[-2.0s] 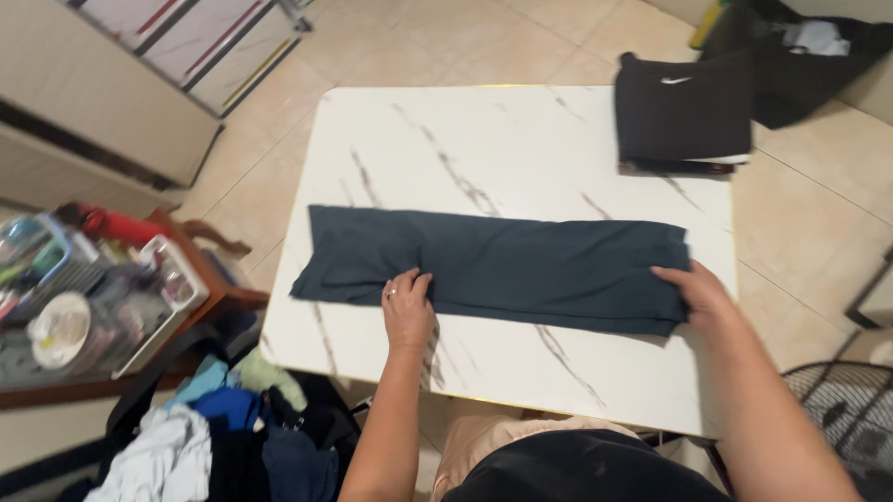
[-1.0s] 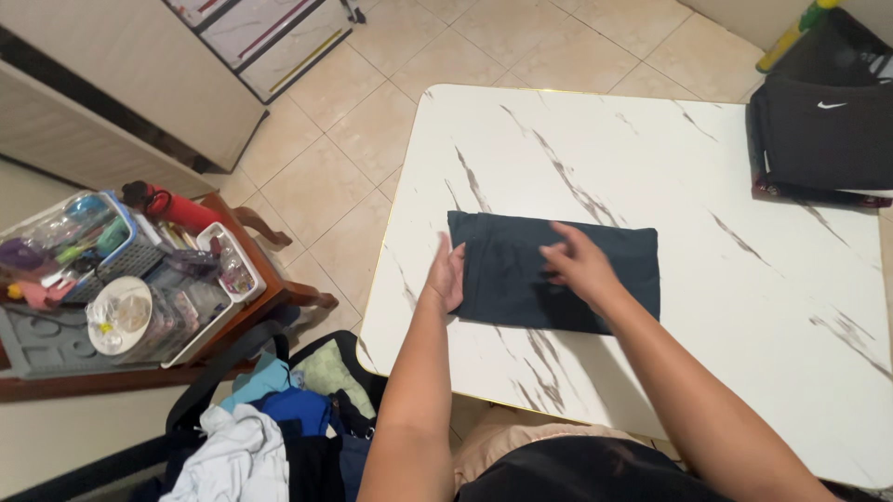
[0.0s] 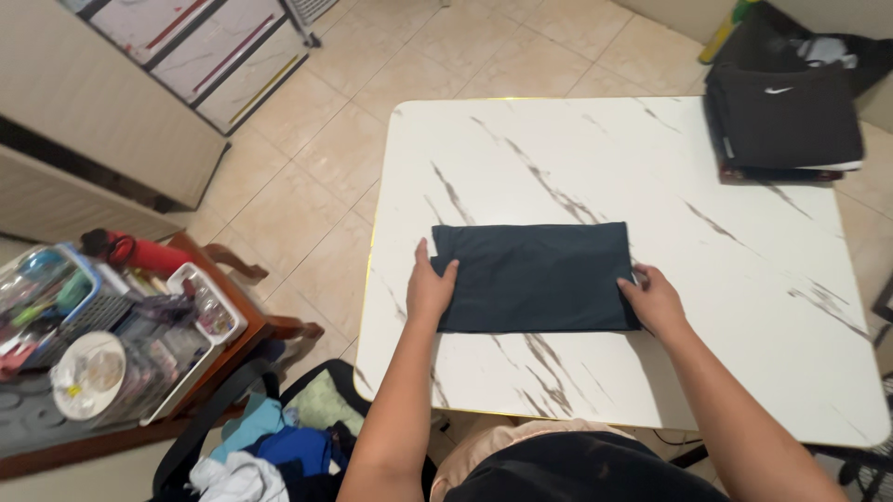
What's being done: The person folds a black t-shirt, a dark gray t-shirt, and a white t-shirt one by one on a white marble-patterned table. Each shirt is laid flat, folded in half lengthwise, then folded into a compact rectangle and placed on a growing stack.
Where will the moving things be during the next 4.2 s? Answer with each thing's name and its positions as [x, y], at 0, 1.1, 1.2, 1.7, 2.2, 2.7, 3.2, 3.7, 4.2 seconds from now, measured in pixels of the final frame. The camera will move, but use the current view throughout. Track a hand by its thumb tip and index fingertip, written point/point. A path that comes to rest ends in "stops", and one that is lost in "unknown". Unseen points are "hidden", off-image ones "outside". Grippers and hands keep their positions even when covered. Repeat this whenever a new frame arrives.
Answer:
dark gray t-shirt: [534, 278] [537, 278] [535, 279] [582, 256] [528, 266] [535, 265] [535, 276] [634, 175] [603, 230]
left hand: [455, 265]/[419, 242] [541, 290]/[522, 235] [536, 313]/[528, 239] [534, 257]/[521, 232] [498, 259]/[495, 254] [523, 269]/[515, 252] [549, 245]/[544, 223] [552, 205]/[567, 188] [543, 240]/[528, 231]
right hand: [622, 283]/[638, 270] [611, 263]/[621, 264] [615, 267]/[614, 266] [652, 226]/[638, 203] [564, 242]/[580, 229] [562, 270]/[571, 288] [557, 298]/[579, 298] [666, 235]/[671, 212] [646, 268]/[664, 267]

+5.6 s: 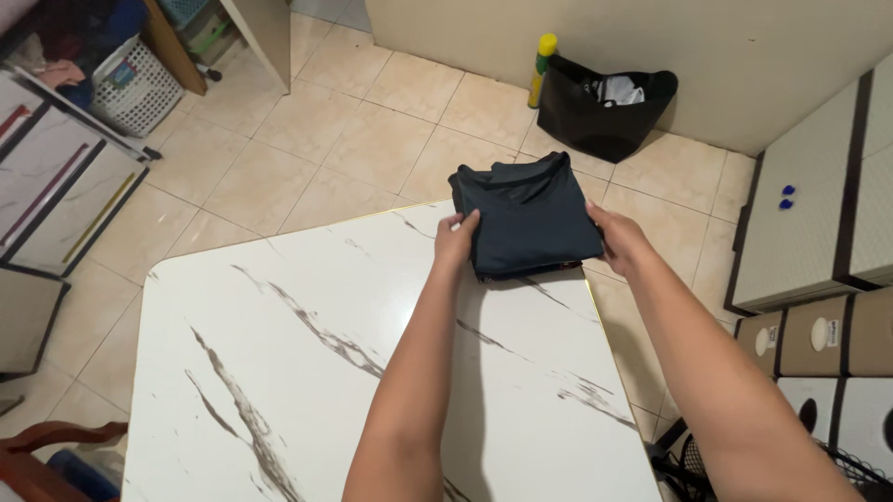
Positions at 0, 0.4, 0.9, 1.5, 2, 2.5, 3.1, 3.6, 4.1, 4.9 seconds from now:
dark gray t-shirt: [529, 216] [524, 207] [512, 202] [430, 216] stops
white tank top with gray trim: outside outside outside outside outside outside outside outside outside [120, 432]
left hand: [479, 217]/[460, 219] [484, 210]/[457, 191] [520, 218]/[491, 183] [397, 354]/[347, 331] outside outside outside outside outside [406, 272]/[398, 244]
right hand: [587, 205]/[573, 217] [564, 201]/[571, 186] [526, 221]/[538, 186] [432, 295]/[443, 253] outside outside outside outside outside [314, 486]/[336, 478]

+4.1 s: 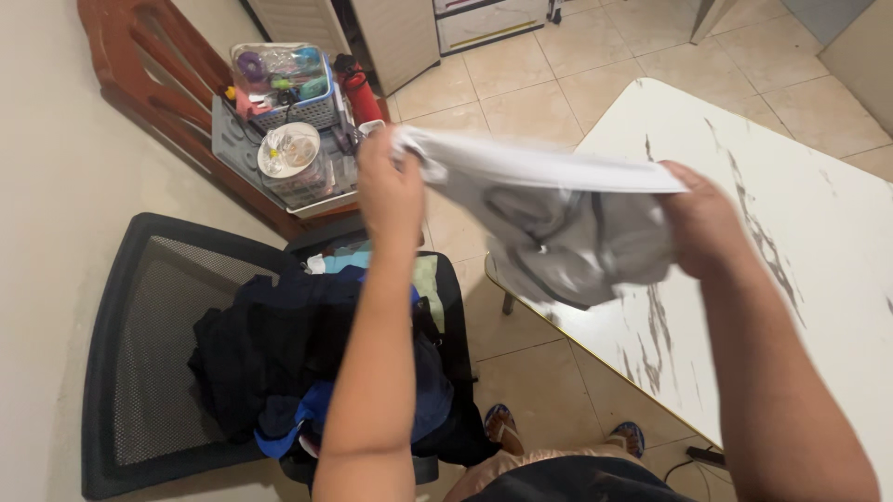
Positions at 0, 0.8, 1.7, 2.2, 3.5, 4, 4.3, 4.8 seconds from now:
white tank top with gray trim: [558, 209] [675, 184] [772, 326] [765, 322] [850, 206] [829, 209] [840, 236] [875, 146]
left hand: [410, 149]/[396, 128] outside [651, 251]/[643, 247] [635, 202]/[624, 200] [882, 159]/[863, 160] [873, 159]/[856, 168] [739, 51]/[732, 59] outside
right hand: [647, 174]/[630, 178] [700, 332]/[687, 343] outside outside outside outside outside outside

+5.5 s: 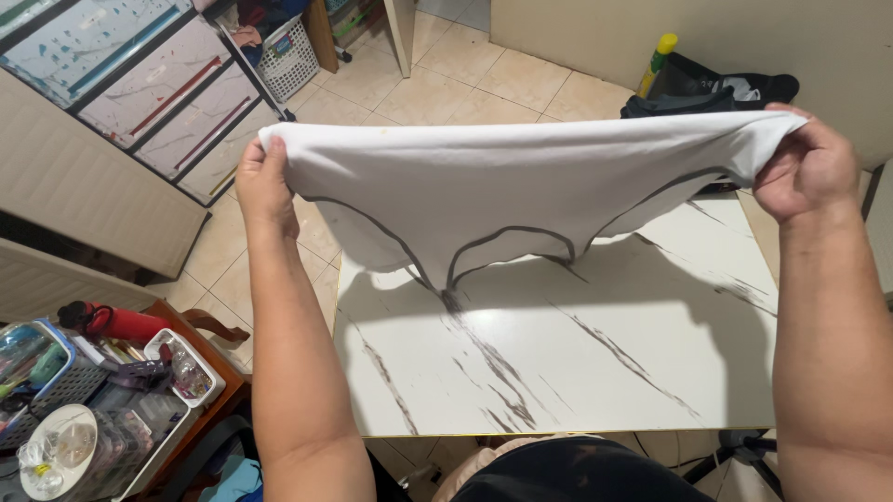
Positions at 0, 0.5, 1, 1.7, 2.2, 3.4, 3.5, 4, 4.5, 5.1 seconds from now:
white tank top with gray trim: [509, 188] [519, 189] [527, 178] [541, 196] [551, 305] [533, 300] [535, 303] [529, 298] [480, 288] [505, 306]
left hand: [275, 138]/[283, 134] [285, 147]/[272, 122] [286, 136]/[292, 118] [240, 191]/[240, 197] [362, 207]/[351, 208] [695, 220]/[670, 222] [707, 226]/[672, 216] [658, 206]/[645, 206] [535, 225]/[551, 212] [499, 218]/[513, 226]
right hand: [799, 118]/[775, 109] [776, 112]/[779, 108] [818, 81]/[804, 85] [875, 135]/[854, 130] [749, 182]/[752, 191] [693, 357]/[721, 363] [696, 360]/[722, 368] [681, 360]/[700, 366] [563, 371]/[580, 370] [533, 372]/[544, 365]

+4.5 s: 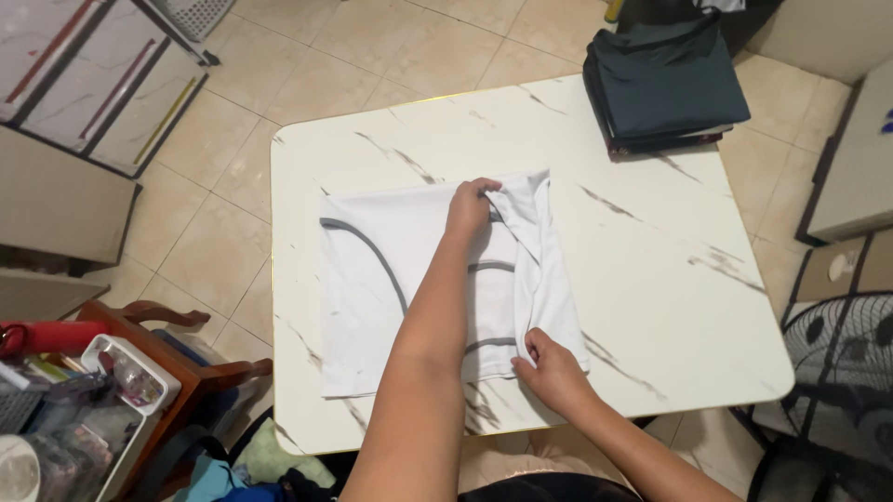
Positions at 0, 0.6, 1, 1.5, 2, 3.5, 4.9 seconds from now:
white tank top with gray trim: [426, 279] [456, 290] [449, 289] [426, 283] [430, 287] [492, 290] [488, 246]
left hand: [482, 197]/[499, 181] [446, 188]/[463, 193] [454, 183]/[448, 189] [408, 193]/[398, 183] [328, 215]/[314, 204] [480, 182]/[480, 163] [457, 246]/[453, 243]
right hand: [516, 363]/[534, 360] [484, 368]/[497, 358] [453, 368]/[465, 357] [433, 390]/[449, 386] [323, 371]/[337, 365] [562, 354]/[562, 343] [523, 239]/[536, 235]

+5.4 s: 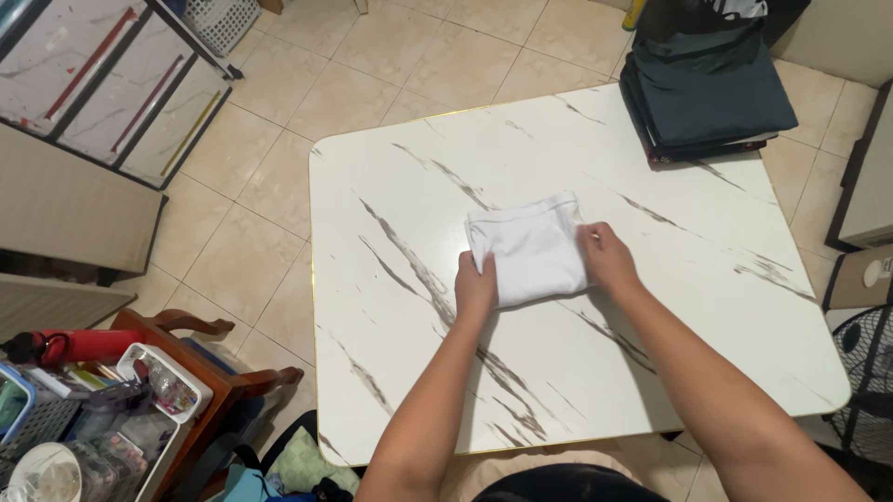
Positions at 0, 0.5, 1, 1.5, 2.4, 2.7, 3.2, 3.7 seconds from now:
left hand: [492, 257]/[477, 256] [492, 291]/[465, 261] [484, 290]/[461, 262] [480, 291]/[459, 264] [475, 258]/[483, 228] [481, 258]/[474, 230] [506, 257]/[495, 224] [559, 215]/[550, 193]
right hand: [583, 233]/[589, 231] [592, 285]/[600, 284] [594, 281]/[600, 282] [586, 286]/[592, 280] [562, 220]/[581, 220] [564, 208]/[582, 206] [514, 240]/[515, 207] [588, 255]/[599, 266]

